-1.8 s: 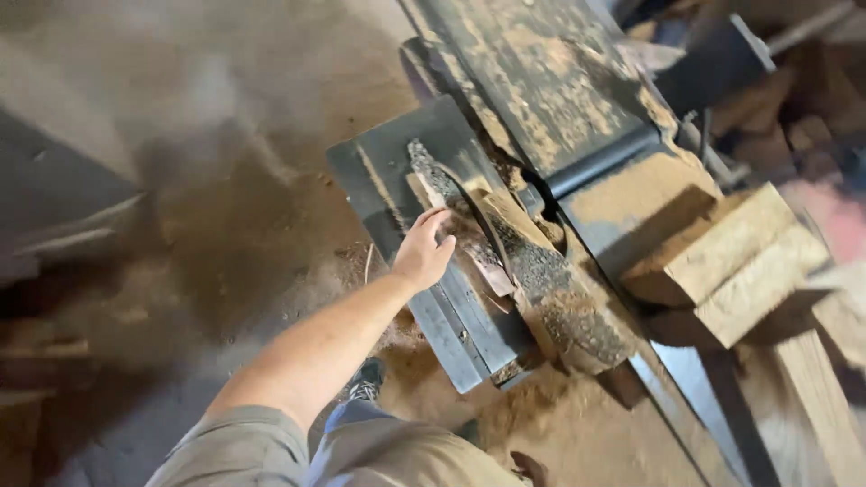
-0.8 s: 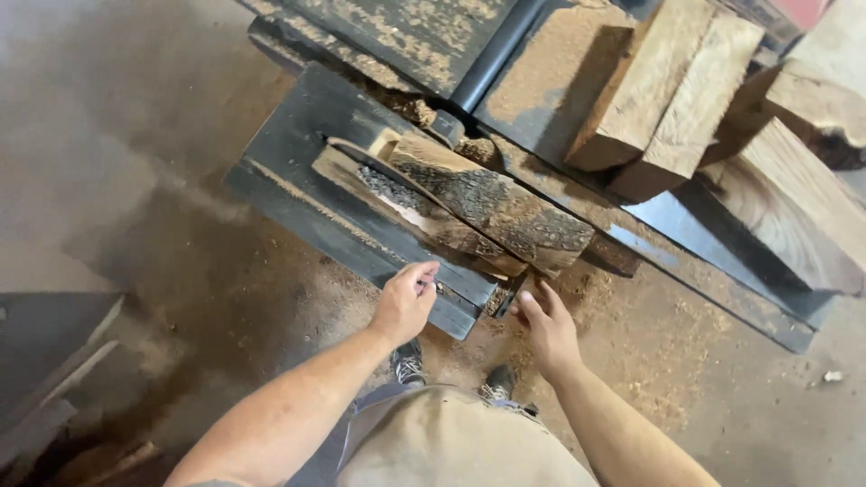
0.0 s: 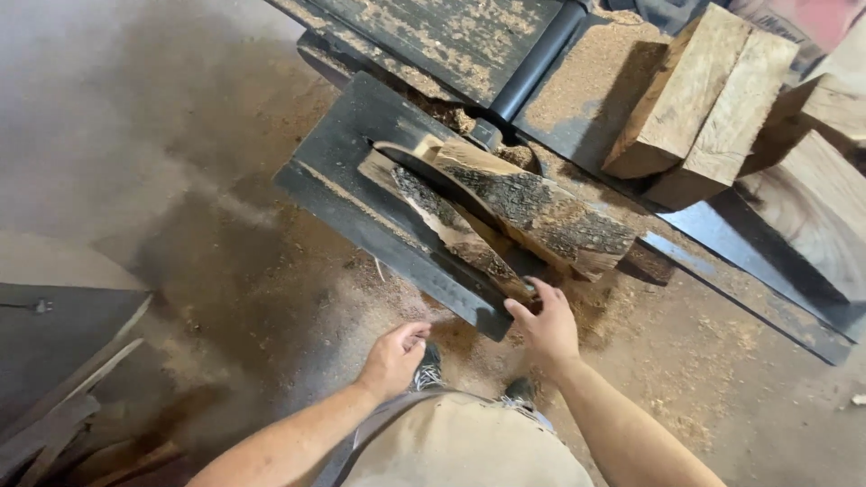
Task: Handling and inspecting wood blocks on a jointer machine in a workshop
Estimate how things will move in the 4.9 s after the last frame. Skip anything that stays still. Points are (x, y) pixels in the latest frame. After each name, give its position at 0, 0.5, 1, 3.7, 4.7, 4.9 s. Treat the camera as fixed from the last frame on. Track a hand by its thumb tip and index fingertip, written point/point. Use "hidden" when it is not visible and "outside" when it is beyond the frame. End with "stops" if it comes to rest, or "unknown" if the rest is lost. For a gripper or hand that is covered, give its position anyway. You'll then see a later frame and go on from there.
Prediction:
bark-covered wood block: (532, 208) (532, 208) (532, 208) (532, 208) (543, 210) (569, 231)
thin wood offcut with bark: (460, 235) (493, 331) (588, 381) hidden hidden hidden
left hand: (425, 348)/(434, 330) (479, 377)/(480, 367) (683, 428)/(670, 417) outside outside/(646, 474) outside/(638, 460)
right hand: (508, 304)/(529, 280) (558, 393)/(559, 380) outside/(797, 469) (822, 472)/(791, 419) (681, 305)/(676, 260) (693, 329)/(693, 286)

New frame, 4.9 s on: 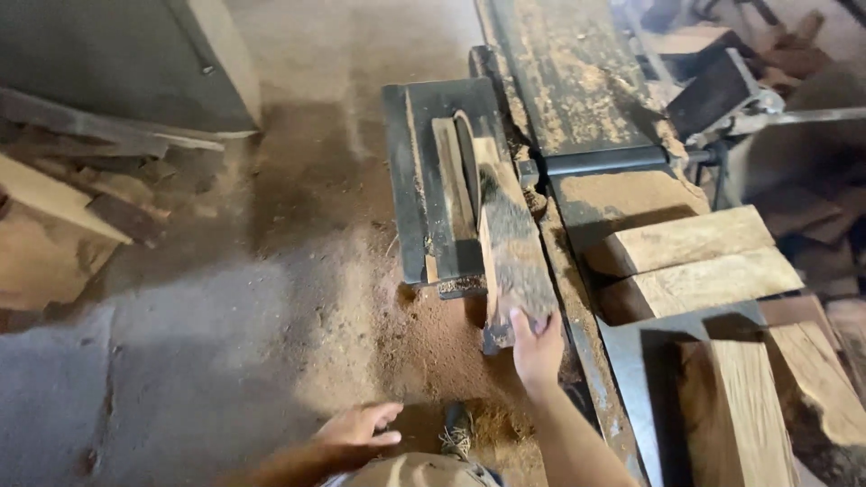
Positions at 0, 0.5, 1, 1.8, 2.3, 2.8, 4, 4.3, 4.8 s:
bark-covered wood block: (516, 246) (527, 346) (595, 438) (508, 327) (500, 309) (491, 298) (505, 309) (500, 296) (482, 300)
left hand: (399, 433)/(403, 405) (488, 360)/(565, 356) (546, 424)/(587, 359) (523, 292)/(495, 294) (539, 286)/(497, 280) (545, 281)/(509, 271) (558, 328)/(530, 334) (564, 324)/(512, 337) (558, 310)/(502, 330)
right hand: (515, 308)/(548, 305) (528, 431)/(559, 419) outside/(703, 438) (549, 377)/(547, 358) (580, 362)/(576, 340) (589, 355)/(584, 326) (538, 398)/(568, 322) (549, 393)/(570, 319) (545, 356)/(569, 313)

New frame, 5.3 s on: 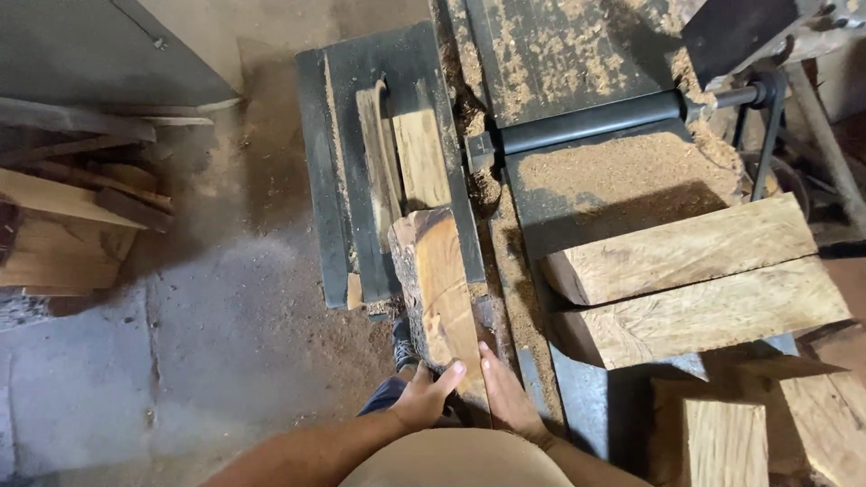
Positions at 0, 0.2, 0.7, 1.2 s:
left hand: (462, 361)/(423, 363) (462, 360)/(441, 357) (455, 368)/(454, 358) (448, 375)/(454, 349)
right hand: (485, 368)/(481, 343) (485, 357)/(481, 340) (480, 365)/(480, 343) (481, 348)/(477, 326)

